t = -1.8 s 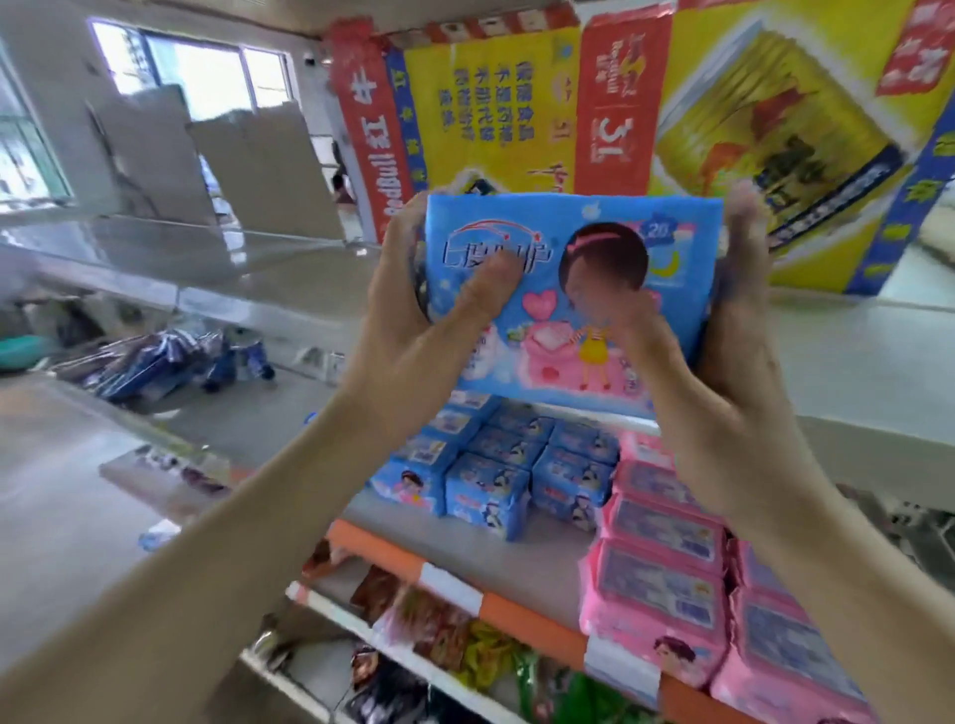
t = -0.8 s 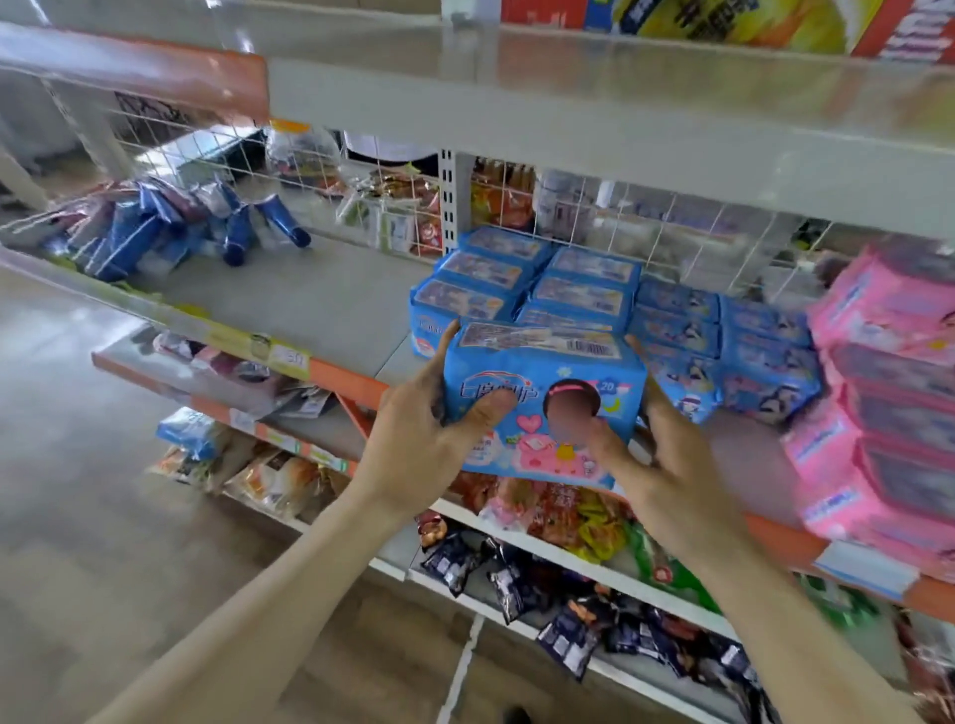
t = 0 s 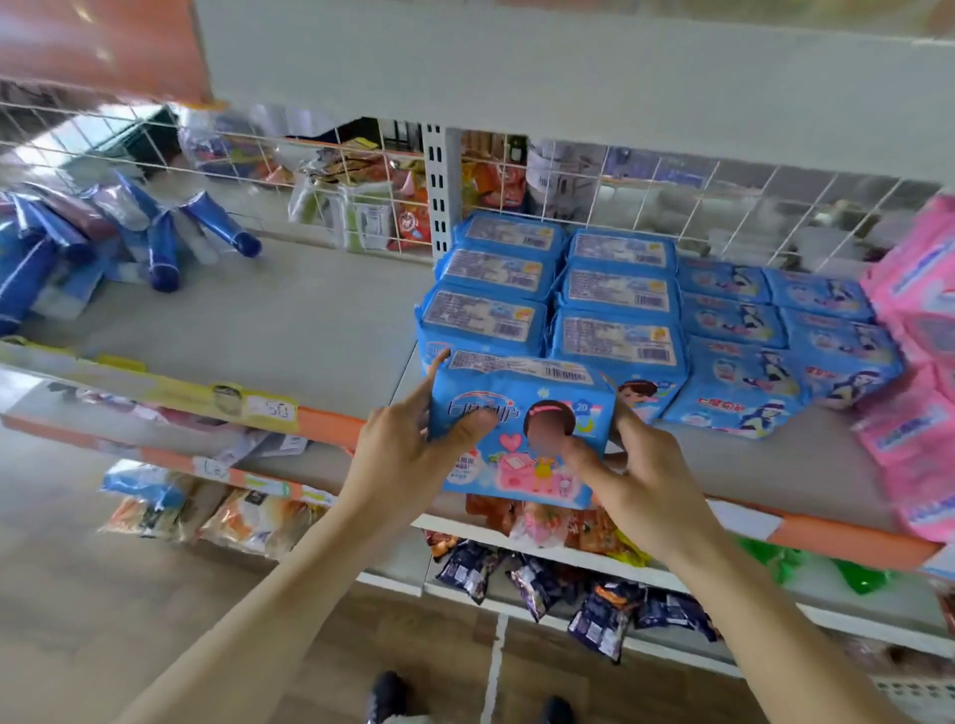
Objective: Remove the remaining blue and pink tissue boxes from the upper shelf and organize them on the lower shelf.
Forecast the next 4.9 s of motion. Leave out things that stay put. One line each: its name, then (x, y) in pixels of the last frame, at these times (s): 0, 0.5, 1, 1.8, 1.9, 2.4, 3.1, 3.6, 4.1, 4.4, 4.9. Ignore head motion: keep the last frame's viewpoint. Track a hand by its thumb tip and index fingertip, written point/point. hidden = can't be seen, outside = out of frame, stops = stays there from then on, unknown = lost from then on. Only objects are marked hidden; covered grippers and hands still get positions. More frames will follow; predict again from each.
blue tissue pack with cartoon girl: (519, 427) (426, 409) (450, 372) (467, 386) (470, 385) (475, 385) (472, 383) (469, 386) (479, 390) (478, 388) (473, 382)
left hand: (491, 408)/(461, 368) (403, 435)/(384, 326) (418, 409)/(399, 296) (443, 429)/(410, 323) (448, 428)/(408, 327) (454, 427)/(426, 331) (466, 427)/(443, 344) (420, 319)/(419, 305) (453, 347)/(460, 317) (444, 347)/(454, 313) (444, 429)/(427, 316)
right hand: (562, 444)/(562, 404) (461, 442)/(482, 401) (480, 398)/(512, 349) (494, 424)/(539, 373) (486, 428)/(528, 385) (495, 423)/(532, 394) (488, 420)/(521, 380) (651, 374)/(667, 340) (625, 370)/(644, 328) (572, 395)/(605, 324) (504, 420)/(525, 347)

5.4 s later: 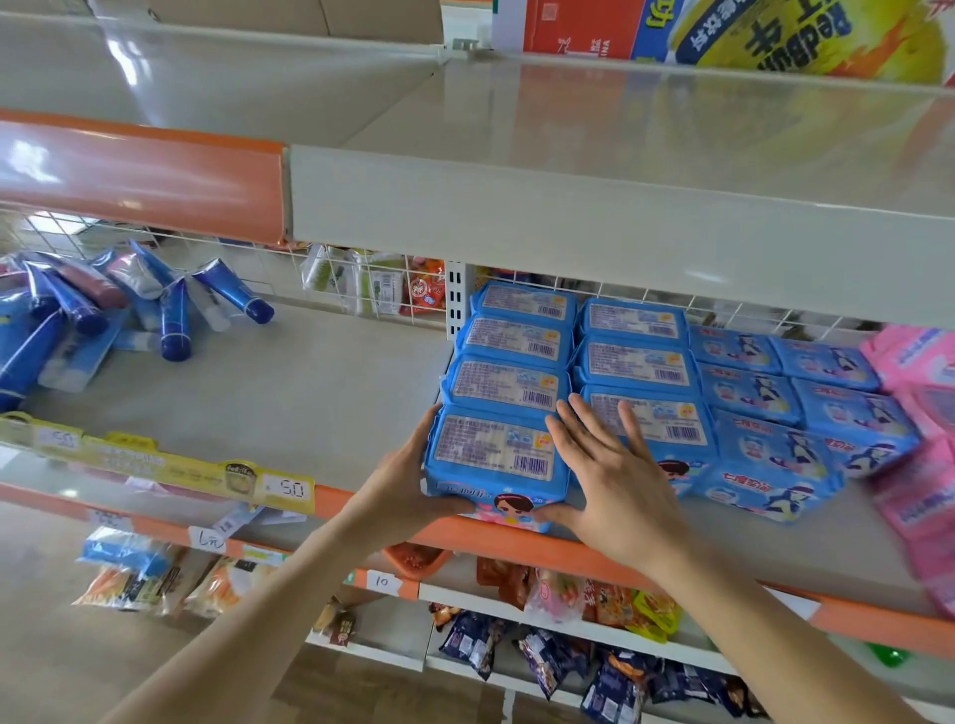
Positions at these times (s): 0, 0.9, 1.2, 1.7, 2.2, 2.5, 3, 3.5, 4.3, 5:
blue tissue pack with cartoon girl: (497, 463) (486, 466) (486, 466) (486, 466) (499, 466) (499, 467) (497, 469) (485, 466) (465, 458) (465, 458)
left hand: (466, 509)/(454, 399) (627, 471)/(618, 365) (601, 455)/(614, 377) (607, 437)/(591, 361) (461, 416)/(461, 391) (461, 421)/(456, 382) (461, 426)/(462, 384) (454, 425)/(463, 394) (690, 615)/(683, 528) (819, 668)/(760, 576)
right hand: (530, 513)/(552, 421) (657, 470)/(697, 372) (664, 472)/(702, 371) (681, 388)/(708, 336) (654, 317)/(666, 330) (649, 322)/(648, 311) (680, 416)/(688, 380) (534, 507)/(551, 474) (787, 616)/(818, 551) (864, 613)/(875, 535)

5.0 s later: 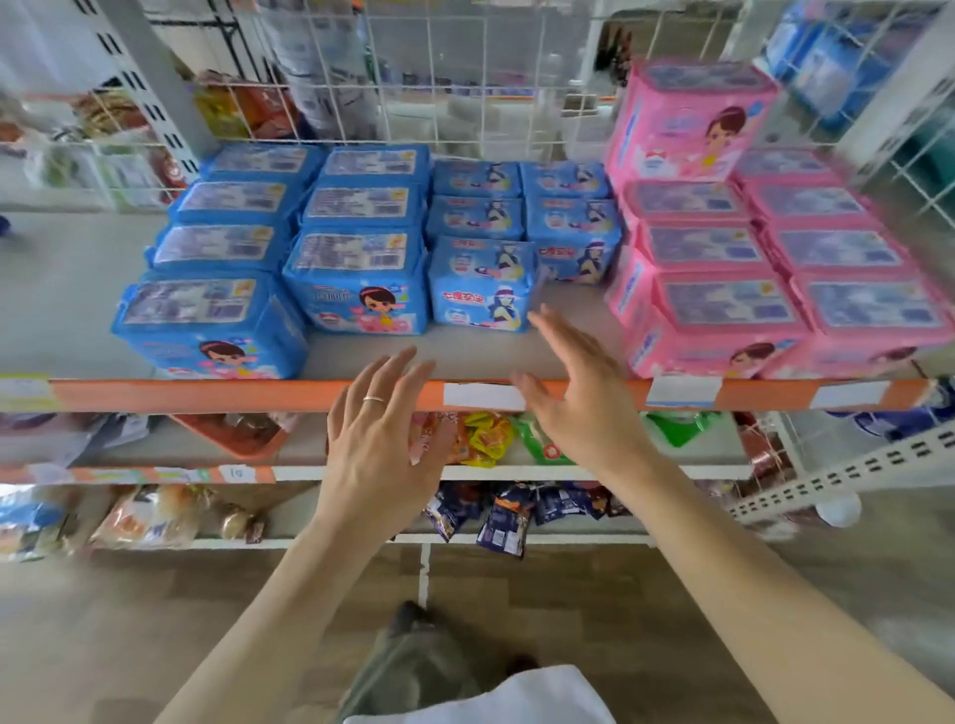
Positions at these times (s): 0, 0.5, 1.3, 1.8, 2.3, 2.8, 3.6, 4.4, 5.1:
left hand: (449, 418)/(429, 363) (483, 355)/(471, 304) (699, 386)/(657, 295) (720, 360)/(679, 271) (731, 355)/(664, 261) (705, 351)/(690, 282) (692, 360)/(662, 277) (685, 346)/(610, 288) (533, 293)/(495, 276)
right hand: (514, 374)/(532, 310) (504, 289)/(516, 235) (774, 336)/(824, 247) (825, 353)/(867, 260) (924, 281)/(930, 231) (881, 270)/(886, 235) (830, 184)/(839, 143) (854, 176)/(874, 121) (661, 341)/(649, 280)

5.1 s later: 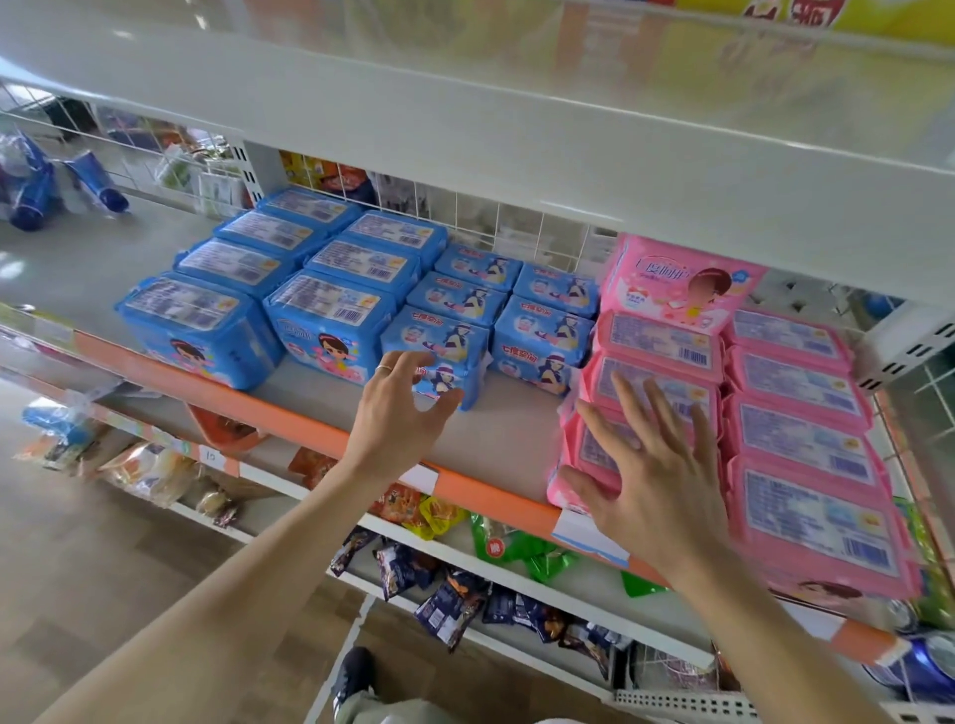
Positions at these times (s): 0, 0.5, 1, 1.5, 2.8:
left hand: (461, 387)/(437, 360) (594, 329)/(587, 314) (603, 304)/(618, 305) (621, 297)/(619, 320) (609, 502)/(586, 396)
right hand: (563, 477)/(582, 411) (717, 311)/(752, 294) (699, 346)/(686, 324) (849, 340)/(835, 357) (823, 517)/(873, 459)

